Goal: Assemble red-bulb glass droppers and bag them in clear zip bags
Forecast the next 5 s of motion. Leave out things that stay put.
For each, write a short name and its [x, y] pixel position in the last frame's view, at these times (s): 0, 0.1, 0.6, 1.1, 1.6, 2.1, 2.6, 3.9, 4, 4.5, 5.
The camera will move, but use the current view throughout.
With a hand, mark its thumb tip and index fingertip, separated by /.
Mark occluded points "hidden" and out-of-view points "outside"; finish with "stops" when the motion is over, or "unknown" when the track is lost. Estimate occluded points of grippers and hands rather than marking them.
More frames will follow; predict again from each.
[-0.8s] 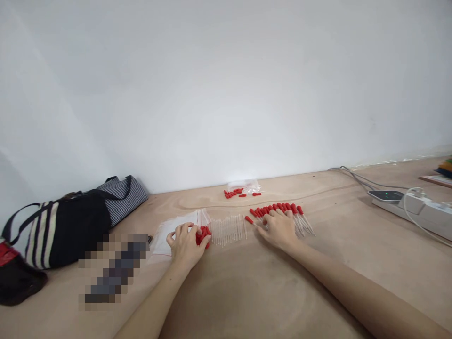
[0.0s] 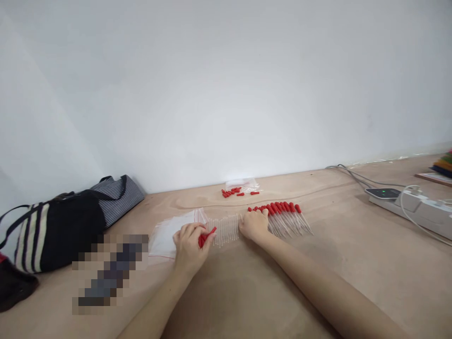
red rubber bulb: [213, 231] [224, 240] [239, 249] [239, 249] [237, 255] [239, 260] [239, 256] [247, 215] stops
clear glass dropper tube: [240, 224] [240, 224] [260, 241] [254, 252] [251, 254] [251, 258] [251, 257] [252, 224] [251, 223] [254, 225] [257, 227]
clear glass dropper tube: hidden hidden hidden hidden hidden hidden hidden hidden hidden [244, 225] [270, 234]
left hand: [213, 234]/[209, 239] [223, 242]/[221, 246] [239, 251]/[244, 252] [242, 252]/[247, 252] [243, 255]/[246, 257] [246, 260]/[248, 263] [244, 257]/[245, 262] [218, 243]/[217, 230] [220, 243]/[219, 229] [210, 237]/[208, 225] [211, 234]/[206, 232]
right hand: [243, 220]/[247, 223] [243, 220]/[245, 223] [268, 241]/[260, 239] [260, 255]/[249, 254] [259, 255]/[249, 257] [259, 256]/[253, 263] [257, 259]/[253, 262] [252, 225]/[252, 227] [250, 224]/[252, 226] [246, 218]/[250, 221] [273, 236]/[275, 240]

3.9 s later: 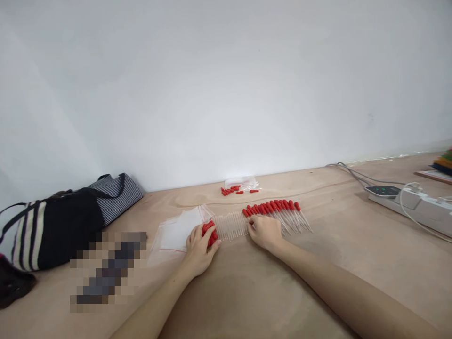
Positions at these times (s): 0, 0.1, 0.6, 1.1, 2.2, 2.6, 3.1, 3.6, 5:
red rubber bulb: hidden hidden hidden [199, 234] [234, 241] [234, 246] [234, 250] [239, 256] [255, 208]
clear glass dropper tube: hidden hidden [243, 223] [269, 232] [249, 241] [249, 245] [248, 248] [251, 254] [261, 219]
left hand: [216, 240]/[216, 228] [218, 241]/[218, 227] [209, 235]/[206, 223] [209, 232]/[204, 230] [235, 243]/[240, 244] [238, 247]/[240, 250] [239, 250]/[241, 255] [243, 256]/[244, 261] [214, 238]/[210, 229]
right hand: [251, 223]/[251, 225] [249, 222]/[251, 223] [245, 216]/[249, 219] [272, 234]/[274, 238] [263, 248]/[249, 244] [259, 247]/[252, 250] [261, 246]/[254, 251] [256, 250]/[259, 264] [256, 216]/[258, 216]

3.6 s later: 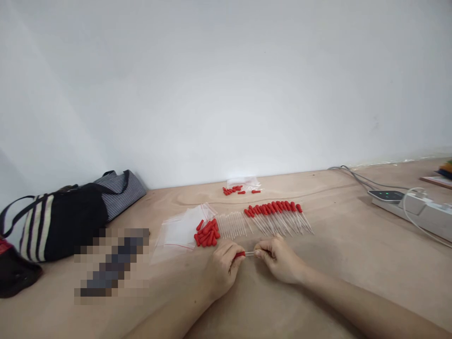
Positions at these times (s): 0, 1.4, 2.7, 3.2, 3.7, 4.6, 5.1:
red rubber bulb: [240, 254] [257, 208] hidden hidden hidden hidden hidden
clear glass dropper tube: [251, 253] [262, 219] hidden hidden hidden hidden hidden
red rubber bulb: hidden hidden [241, 248] [239, 245] [240, 250] [239, 255] [239, 257]
clear glass dropper tube: hidden hidden [262, 231] [253, 246] [253, 250] [252, 254] [251, 256]
left hand: [244, 255]/[245, 259] [215, 236]/[212, 227] [240, 250]/[243, 249] [241, 247]/[246, 250] [244, 251]/[245, 255] [245, 255]/[245, 260] [247, 257]/[244, 262]
right hand: [257, 250]/[259, 263] [258, 216]/[259, 216] [273, 243]/[261, 236] [263, 250]/[256, 253] [261, 251]/[258, 257] [258, 252]/[258, 262] [255, 256]/[259, 267]

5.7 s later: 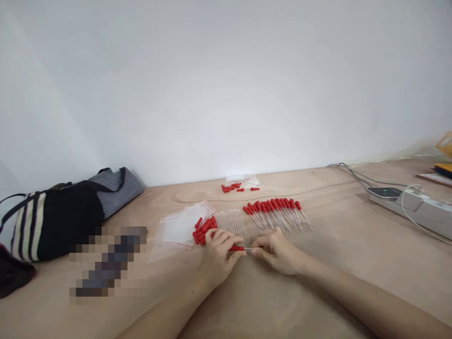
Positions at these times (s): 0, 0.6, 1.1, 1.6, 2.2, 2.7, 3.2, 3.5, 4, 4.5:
red rubber bulb: [237, 249] [251, 205] [251, 206] hidden hidden hidden hidden hidden hidden hidden
clear glass dropper tube: [250, 249] [255, 215] hidden hidden hidden hidden hidden hidden hidden hidden
red rubber bulb: hidden hidden hidden hidden hidden [205, 227] [235, 238] [237, 240] [235, 241] [237, 248]
clear glass dropper tube: hidden hidden hidden [242, 220] [249, 212] [255, 231] [252, 240] [252, 240] [248, 243] [249, 246]
left hand: [244, 251]/[241, 245] [214, 238]/[210, 232] [210, 235]/[208, 237] [207, 235]/[204, 234] [203, 234]/[203, 232] [203, 229]/[205, 229] [232, 241]/[238, 240] [235, 243]/[240, 243] [238, 243]/[242, 244] [241, 247]/[244, 251]
right hand: [254, 249]/[258, 260] [258, 216]/[256, 213] [255, 216]/[257, 213] [245, 219]/[247, 221] [254, 218]/[256, 219] [273, 239]/[257, 232] [268, 244]/[253, 240] [263, 243]/[252, 242] [258, 248]/[247, 245] [264, 247]/[250, 247]

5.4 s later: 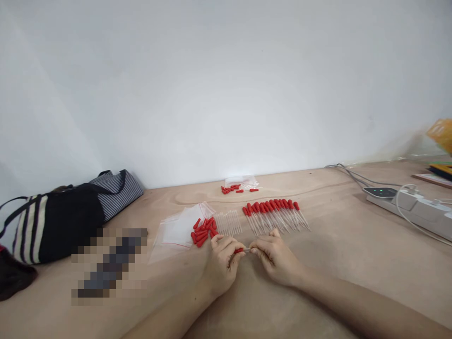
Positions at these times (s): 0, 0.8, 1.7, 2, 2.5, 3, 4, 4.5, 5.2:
red rubber bulb: [239, 250] [243, 211] [237, 211] stops
clear glass dropper tube: [249, 250] [249, 220] hidden hidden [246, 224] stops
red rubber bulb: hidden hidden hidden [208, 240] [235, 254] [234, 243] [235, 250] [236, 254] [238, 246]
clear glass dropper tube: hidden hidden hidden [236, 217] [256, 219] [249, 242] [248, 249] [249, 252] [251, 247]
left hand: [243, 251]/[245, 254] [216, 240]/[212, 223] [217, 241]/[210, 241] [210, 238]/[208, 244] [231, 257]/[236, 252] [235, 245]/[236, 246] [240, 251]/[241, 253] [243, 254]/[244, 257] [241, 251]/[238, 237]
right hand: [256, 249]/[251, 257] [251, 224]/[248, 219] [240, 221]/[242, 219] [238, 220]/[241, 217] [263, 229]/[258, 229] [259, 245]/[258, 250] [257, 248]/[254, 254] [254, 250]/[254, 261] [257, 246]/[256, 253]

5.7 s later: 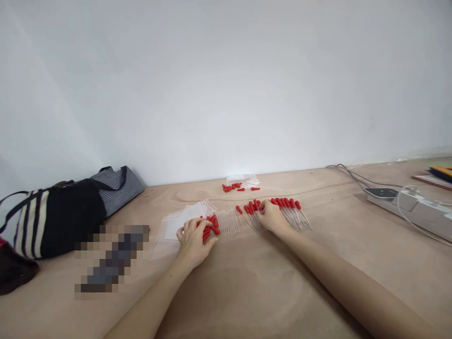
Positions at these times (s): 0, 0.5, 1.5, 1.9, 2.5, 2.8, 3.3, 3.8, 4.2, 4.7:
red rubber bulb: hidden [216, 232] [236, 245] [235, 242] [234, 240] [236, 246] [238, 251] [240, 253] [238, 247] [287, 201]
clear glass dropper tube: hidden hidden [260, 230] [251, 241] [249, 243] [251, 244] [253, 247] [253, 250] [251, 246] [292, 212]
left hand: [212, 238]/[212, 227] [214, 232]/[220, 231] [233, 248]/[240, 241] [235, 243]/[240, 245] [239, 242]/[242, 244] [241, 246]/[243, 249] [245, 252]/[246, 255] [246, 253]/[246, 258] [243, 248]/[244, 247] [214, 231]/[215, 227]
right hand: [260, 212]/[260, 210] [246, 215]/[247, 216] [272, 234]/[262, 230] [266, 246]/[254, 245] [260, 247]/[255, 252] [268, 247]/[257, 249] [262, 247]/[258, 253] [260, 248]/[257, 256] [262, 245]/[255, 248] [288, 212]/[285, 210]

